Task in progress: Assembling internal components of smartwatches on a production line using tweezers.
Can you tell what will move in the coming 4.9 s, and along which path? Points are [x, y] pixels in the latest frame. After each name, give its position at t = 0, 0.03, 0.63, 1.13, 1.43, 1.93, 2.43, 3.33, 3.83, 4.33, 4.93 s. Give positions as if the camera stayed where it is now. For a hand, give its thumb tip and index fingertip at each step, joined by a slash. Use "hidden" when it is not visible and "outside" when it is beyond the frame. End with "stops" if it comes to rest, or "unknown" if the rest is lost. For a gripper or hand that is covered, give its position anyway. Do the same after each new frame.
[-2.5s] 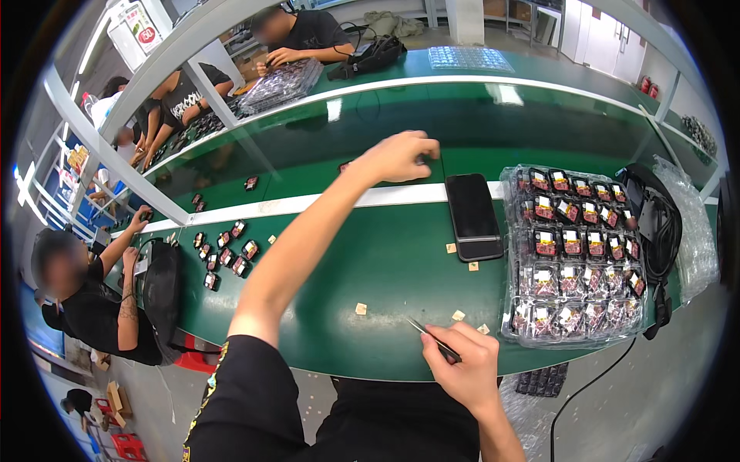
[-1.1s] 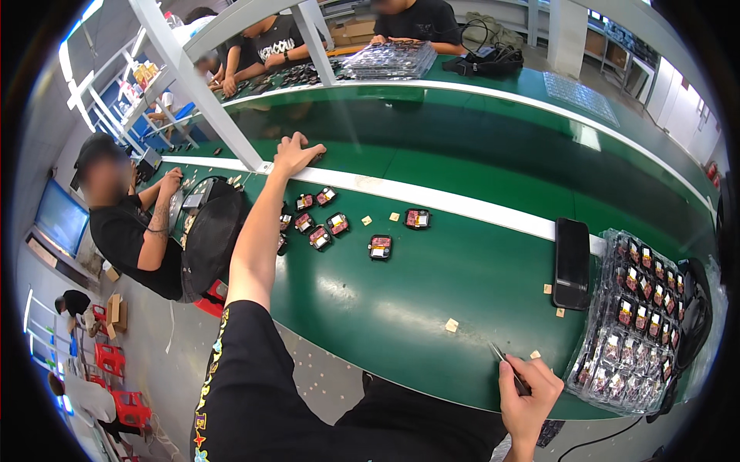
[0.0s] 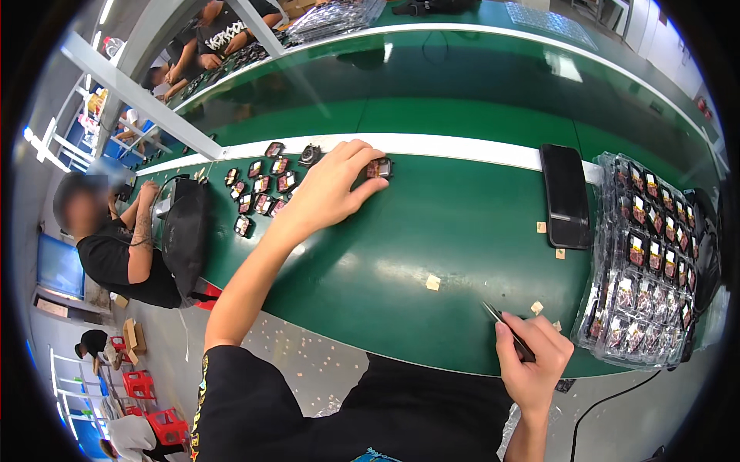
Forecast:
metal tweezers: [510, 333] [511, 335] [513, 332] [498, 314] [497, 314] [490, 309] [489, 311] [489, 313] [486, 317] [508, 327] [497, 323]
open smartwatch case with red circuit board: [378, 169] [381, 171] [450, 278] [453, 298] [455, 297] [456, 294] [451, 295] [451, 297] [450, 298] [452, 297] [642, 297]
left hand: [385, 187]/[385, 157] [386, 189]/[388, 161] [432, 305]/[464, 255] [430, 326]/[459, 277] [430, 328]/[458, 275] [434, 326]/[457, 272] [421, 327]/[450, 276] [427, 330]/[453, 283] [425, 331]/[447, 284] [429, 319]/[456, 280] [610, 313]/[644, 278]
right hand: [504, 325]/[507, 315] [504, 326]/[508, 316] [505, 325]/[510, 311] [498, 318]/[493, 304] [496, 314]/[491, 300] [492, 316]/[490, 294] [494, 316]/[487, 300] [491, 320]/[487, 301] [490, 320]/[485, 303] [501, 324]/[505, 311] [491, 325]/[495, 313]

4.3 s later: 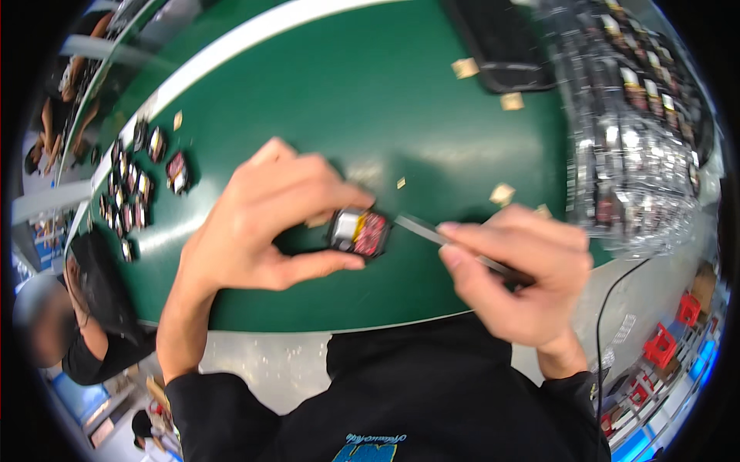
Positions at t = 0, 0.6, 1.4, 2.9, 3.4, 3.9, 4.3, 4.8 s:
metal tweezers: [465, 248] [446, 246] [450, 259] [444, 225] [433, 220] [426, 226] [426, 229] [425, 232]
open smartwatch case with red circuit board: [358, 232] [649, 162] [689, 178] stops
open smartwatch case with red circuit board: [178, 172] [178, 172] [178, 172] [364, 225] [363, 219] [358, 227] [356, 232] [356, 234]
left hand: [349, 266]/[358, 201] [620, 192]/[656, 136] [215, 99]/[207, 67] [357, 272]/[360, 189] [359, 270]/[353, 185] [345, 281]/[351, 194] [347, 285]/[353, 198] [351, 285]/[353, 204]
right hand: [453, 244]/[451, 226] [436, 253]/[435, 233] [438, 256]/[437, 238] [438, 227]/[426, 215] [443, 224]/[425, 201] [436, 226]/[418, 208] [433, 228]/[415, 215] [433, 231]/[414, 216]

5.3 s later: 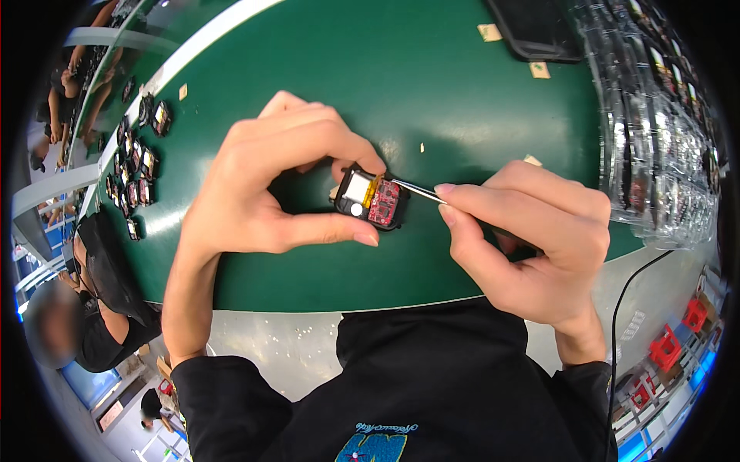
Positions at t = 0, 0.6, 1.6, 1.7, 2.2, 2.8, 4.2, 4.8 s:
metal tweezers: [457, 207] [474, 217] [493, 231] [494, 231] [504, 223] [480, 208] [466, 202] [464, 209]
open smartwatch case with red circuit board: [370, 198] [671, 96] [708, 167] stops
open smartwatch case with red circuit board: [161, 118] [161, 118] [162, 113] [169, 108] [375, 153] [395, 197] [388, 200] [387, 201]
left hand: [363, 251]/[370, 164] [608, 141]/[635, 42] [187, 130]/[175, 98] [196, 124]/[185, 90] [377, 204]/[381, 126] [384, 250]/[390, 165] [367, 264]/[376, 165] [373, 257]/[379, 171]
right hand: [462, 204]/[448, 189] [469, 226]/[467, 209] [477, 228]/[477, 210] [479, 228]/[480, 208] [489, 220]/[489, 197] [471, 207]/[465, 193] [473, 205]/[456, 185] [469, 206]/[452, 191]

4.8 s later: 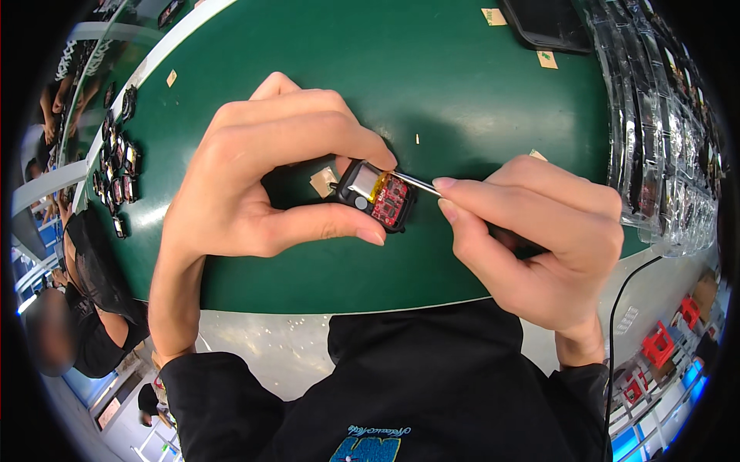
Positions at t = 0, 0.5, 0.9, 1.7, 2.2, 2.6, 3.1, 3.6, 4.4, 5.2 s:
metal tweezers: [460, 203] [476, 210] [467, 204] [466, 205] [461, 210] [457, 213] [472, 213] [491, 229] [482, 236] [505, 222]
open smartwatch case with red circuit board: [377, 194] [379, 187] [381, 186] [373, 197] [375, 201] [375, 201] [376, 185] [670, 141] [703, 162] [703, 162]
open smartwatch case with red circuit board: [170, 12] [170, 12] [170, 12] [170, 12] [170, 12] [170, 12] [170, 12] [170, 12] outside [348, 128]
left hand: [361, 254]/[368, 162] [360, 246]/[376, 138] [360, 243]/[374, 147] [355, 267]/[370, 157] [360, 259]/[367, 168] [363, 257]/[366, 169] [364, 233]/[376, 146] [602, 182]/[646, 85] outside [339, 170]/[352, 96]
right hand: [466, 200]/[448, 184] [470, 198]/[458, 177] [470, 200]/[456, 177] [467, 205]/[452, 187] [461, 203]/[445, 189] [458, 208]/[441, 197] [467, 213]/[461, 199] [476, 236]/[477, 214] [472, 238]/[471, 214] [493, 218]/[493, 196]

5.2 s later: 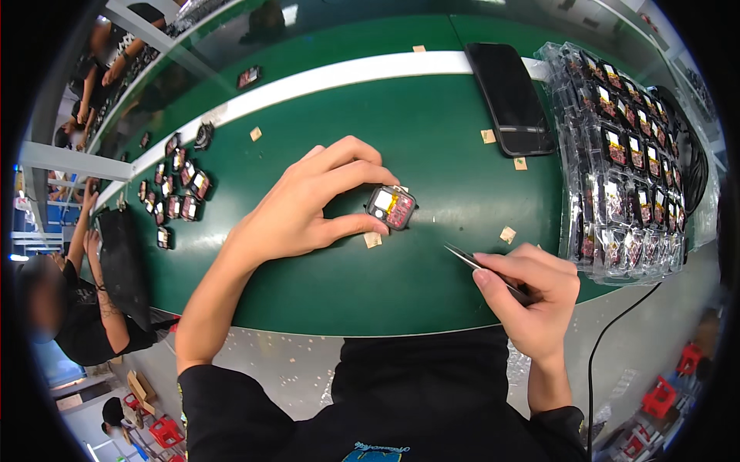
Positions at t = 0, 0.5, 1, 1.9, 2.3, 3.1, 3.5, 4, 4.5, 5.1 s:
metal tweezers: [489, 274] [471, 260] [462, 256] [459, 259] [456, 259] [485, 272] [477, 274] [481, 278] [481, 275] [485, 272]
open smartwatch case with red circuit board: [392, 207] [413, 253] [411, 250] [407, 254] [407, 253] [410, 247] [568, 196] [623, 202] stops
open smartwatch case with red circuit board: [249, 77] [249, 77] [249, 77] [249, 77] [249, 77] [249, 77] [249, 77] [319, 79] [398, 92] [399, 169]
left hand: [379, 235]/[395, 185] [394, 288]/[413, 226] [394, 292]/[409, 223] [387, 298]/[404, 225] [389, 298]/[403, 228] [391, 277]/[415, 223] [536, 230]/[568, 165] [404, 48]/[414, 27] [369, 127]/[386, 92] [391, 206]/[405, 149]
right hand: [481, 272]/[481, 256] [465, 258]/[460, 249] [467, 260]/[459, 239] [466, 258]/[455, 245] [465, 262]/[452, 247] [479, 272]/[479, 259] [465, 276]/[467, 261] [470, 279]/[473, 260] [472, 271]/[472, 256] [474, 268]/[477, 251]

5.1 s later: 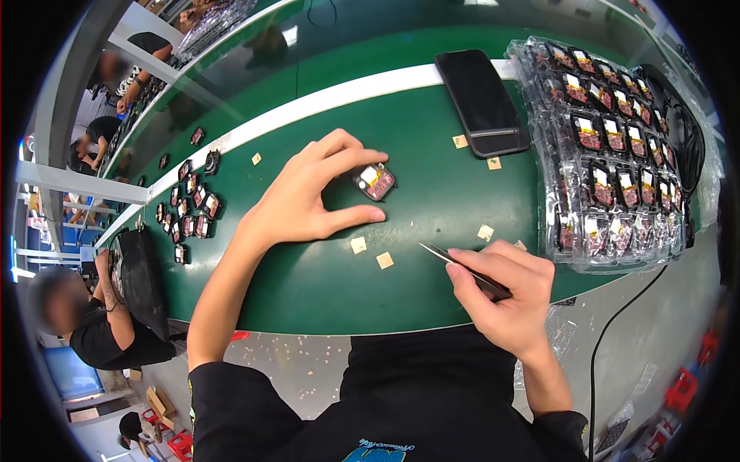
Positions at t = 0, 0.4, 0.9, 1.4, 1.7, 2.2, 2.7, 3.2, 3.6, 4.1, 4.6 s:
metal tweezers: [465, 270] [464, 261] [449, 249] [442, 246] [441, 247] [442, 251] [444, 253] [445, 252] [450, 264] [451, 253] [443, 244]
open smartwatch case with red circuit board: [373, 180] [393, 239] [392, 241] [392, 236] [387, 240] [386, 243] [388, 247] [386, 245] [387, 249] [390, 245] [590, 199]
left hand: [376, 215]/[384, 162] [383, 270]/[399, 220] [382, 282]/[396, 220] [385, 281]/[393, 221] [376, 283]/[387, 224] [374, 287]/[389, 227] [381, 288]/[393, 234] [380, 286]/[391, 235] [379, 288]/[388, 237] [377, 276]/[390, 227] [536, 237]/[559, 162]
right hand: [455, 267]/[456, 250] [457, 261]/[454, 249] [446, 251]/[437, 238] [448, 253]/[435, 231] [446, 251]/[432, 234] [447, 255]/[434, 241] [449, 256]/[436, 242] [447, 260]/[433, 241] [450, 262]/[437, 248] [445, 250]/[442, 237] [435, 243]/[432, 232]

